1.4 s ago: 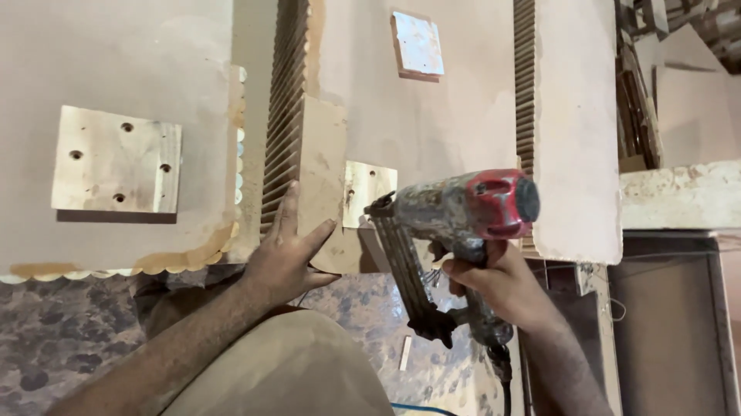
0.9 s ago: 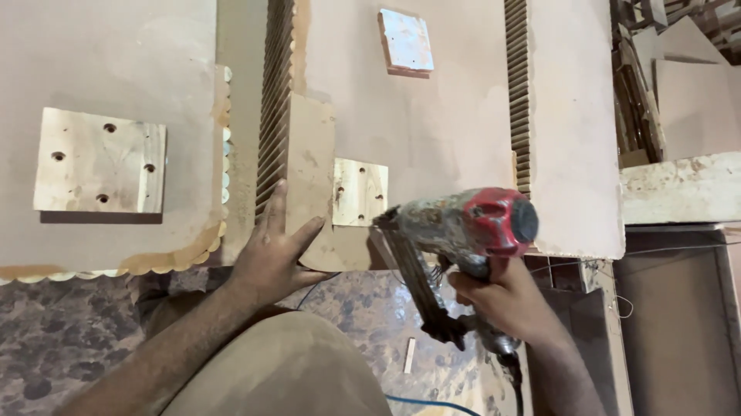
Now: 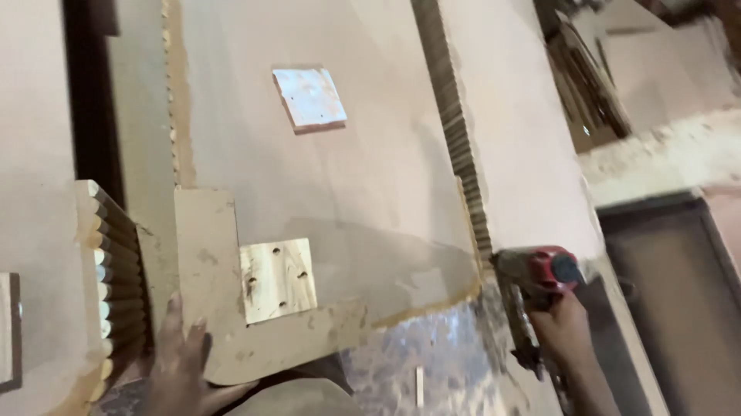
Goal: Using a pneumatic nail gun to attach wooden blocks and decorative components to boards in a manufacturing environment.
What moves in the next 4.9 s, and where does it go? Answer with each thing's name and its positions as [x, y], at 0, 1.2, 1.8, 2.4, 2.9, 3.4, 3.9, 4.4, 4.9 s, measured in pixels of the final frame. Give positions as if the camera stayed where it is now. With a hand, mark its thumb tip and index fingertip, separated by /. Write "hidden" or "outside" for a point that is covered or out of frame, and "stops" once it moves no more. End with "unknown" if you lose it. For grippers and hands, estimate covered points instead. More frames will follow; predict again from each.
red and grey pneumatic nail gun: [535, 289] [563, 234] stops
L-shaped corner template: [220, 335] [191, 382] [198, 401] [399, 345] [411, 368] [391, 401] [429, 398] [416, 337] [438, 337]
left hand: [252, 379]/[203, 310] [144, 390]/[127, 388] [139, 405]/[146, 385] [390, 359]/[372, 341] [394, 392]/[371, 381] [359, 398]/[314, 389] outside/[364, 365] [376, 388]/[372, 309] [400, 404]/[393, 346]
right hand: [538, 308]/[544, 289] [426, 295]/[427, 274] [326, 389]/[308, 338] [480, 344]/[484, 307] [477, 315]/[473, 286] [470, 384]/[461, 336] [487, 332]/[478, 309] [456, 310]/[453, 268] [455, 341]/[454, 299]

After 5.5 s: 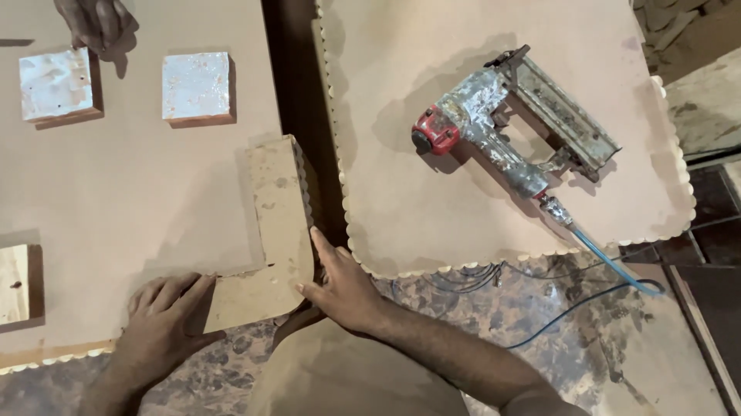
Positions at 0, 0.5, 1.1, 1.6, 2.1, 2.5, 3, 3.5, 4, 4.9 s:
L-shaped corner template: [284, 283] [288, 289] [300, 292] [308, 285] [268, 297] [290, 277] [294, 241] [299, 223] [286, 269] [257, 284]
square wooden block with glued face: [59, 86] [59, 86] [59, 86] [59, 86] [59, 86] [59, 86] [59, 86] [111, 138] [138, 198] [214, 213]
left hand: [220, 338]/[210, 273] [219, 338]/[213, 275] [223, 341]/[218, 280] [232, 340]/[222, 285] [235, 341]/[222, 286] [250, 323]/[245, 280] [261, 301]/[263, 283] [271, 294]/[271, 284] [242, 312]/[237, 278] [216, 323]/[209, 286]
right hand: [302, 287]/[320, 226] [302, 298]/[321, 227] [306, 306]/[319, 233] [332, 296]/[350, 229] [224, 232]/[212, 145] [140, 170]/[88, 92] [115, 153]/[44, 84] [161, 149]/[93, 91] [151, 198]/[107, 93] [182, 191]/[230, 154]

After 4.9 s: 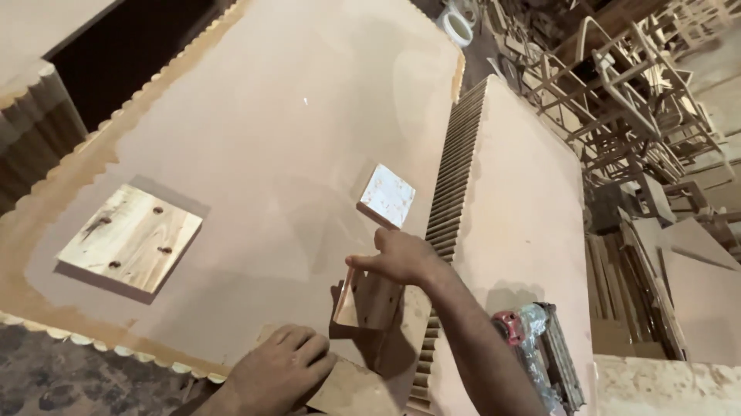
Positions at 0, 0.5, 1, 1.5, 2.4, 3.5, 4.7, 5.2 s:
L-shaped corner template: [388, 381] [384, 382] [384, 387] [368, 379] [383, 357] [377, 359] [370, 354] [371, 349]
square wooden block with glued face: [368, 296] [366, 315] [370, 328] [349, 310] [324, 281] stops
left hand: [311, 396]/[327, 356] [310, 396]/[331, 350] [312, 398]/[332, 341] [304, 393]/[327, 337] [311, 387]/[323, 323] [316, 378]/[331, 315] [306, 381]/[319, 317] [286, 381]/[295, 309]
right hand: [351, 261]/[384, 251] [355, 272]/[384, 277] [351, 287]/[382, 292] [366, 314]/[381, 293] [409, 348]/[423, 313] [394, 344]/[418, 304] [389, 342]/[412, 297] [377, 386]/[407, 313]

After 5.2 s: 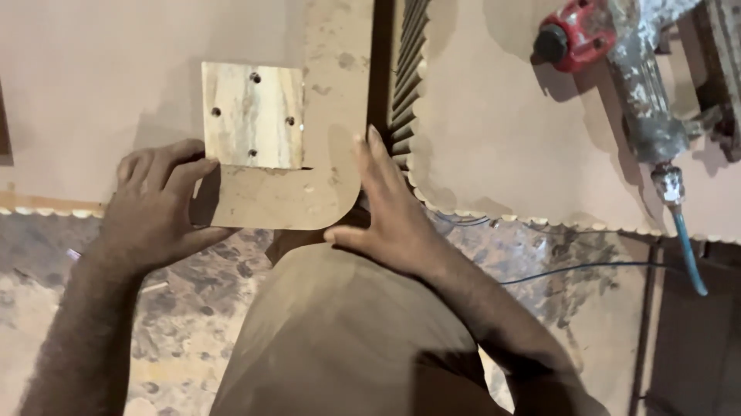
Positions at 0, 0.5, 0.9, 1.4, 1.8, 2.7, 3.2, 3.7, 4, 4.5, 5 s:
red and grey pneumatic nail gun: [648, 69] [648, 69] [648, 69] [648, 69] [611, 60] [455, 81] [361, 64] [326, 42] [298, 55] [336, 102] [376, 119]
L-shaped corner template: [326, 191] [327, 183] [324, 184] [311, 188] [297, 186] [265, 182] [260, 182] [260, 178] [257, 187] [265, 194] [264, 181]
left hand: [230, 237]/[206, 161] [223, 233]/[210, 146] [174, 231]/[148, 160] [221, 243]/[202, 141] [216, 235]/[204, 140] [209, 214]/[203, 138] [212, 213]/[212, 139] [220, 214]/[206, 135] [232, 220]/[198, 135] [233, 212]/[203, 139] [228, 214]/[197, 142]
right hand: [329, 235]/[361, 134] [329, 223]/[348, 142] [334, 225]/[345, 146] [351, 221]/[368, 140] [531, 112]/[602, 44] [400, 134]/[393, 104] [318, 114]/[309, 90] [286, 101]/[267, 56] [274, 109]/[258, 69] [308, 155]/[304, 127] [362, 178]/[344, 128]

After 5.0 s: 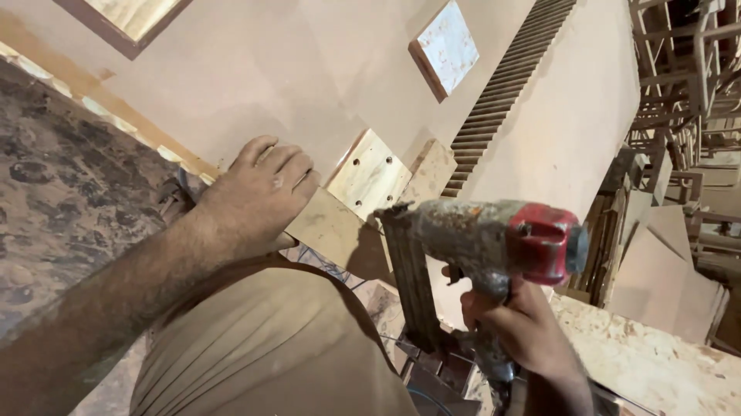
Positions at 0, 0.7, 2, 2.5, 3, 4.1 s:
red and grey pneumatic nail gun: [477, 266] [536, 316] [503, 331] stops
L-shaped corner template: [365, 248] [395, 247] [386, 339] [378, 307] [373, 274] [366, 265]
left hand: [288, 245]/[314, 175] [287, 219]/[319, 164] [349, 309]/[401, 284] [383, 241]/[407, 181] [390, 232]/[403, 176] [382, 218]/[399, 181]
right hand: [475, 307]/[462, 262] [523, 346]/[527, 330] [419, 333]/[419, 296] [389, 348]/[415, 307] [391, 336]/[424, 301] [402, 336]/[425, 305]

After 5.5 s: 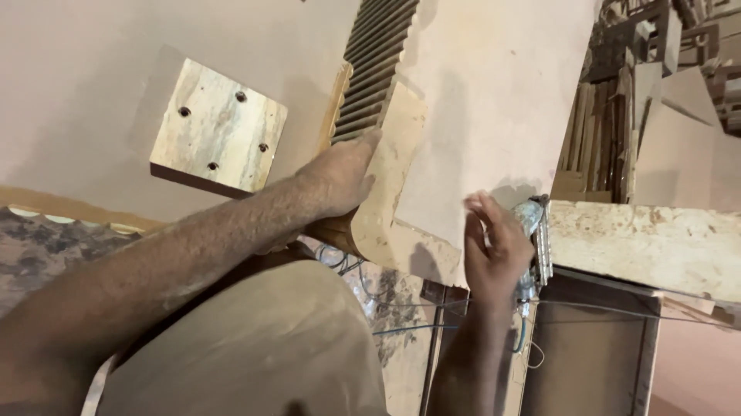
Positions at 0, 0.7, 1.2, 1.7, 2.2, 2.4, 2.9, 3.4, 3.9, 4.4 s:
L-shaped corner template: [379, 229] [376, 240] [372, 243] [376, 236] [382, 234] [380, 234] [385, 233] [390, 238] [389, 238] [379, 227]
square wooden block with glued face: outside outside outside [469, 200] [432, 216] [431, 217] [426, 206] [423, 208] [430, 211] [429, 202]
left hand: [373, 180]/[373, 130] [366, 191]/[372, 161] [369, 198]/[371, 163] [374, 195]/[384, 146] [379, 195]/[386, 144] [379, 194]/[387, 143] [381, 194]/[390, 143] [389, 195]/[395, 143] [390, 198]/[396, 138] [373, 179]/[365, 122]
right hand: [467, 214]/[479, 192] [329, 39]/outside [339, 36]/outside [484, 183]/[513, 183] [422, 170]/[452, 184] [421, 174]/[450, 190] [411, 190]/[444, 193] [417, 203]/[444, 183] [433, 243]/[469, 204] [431, 287]/[451, 256]

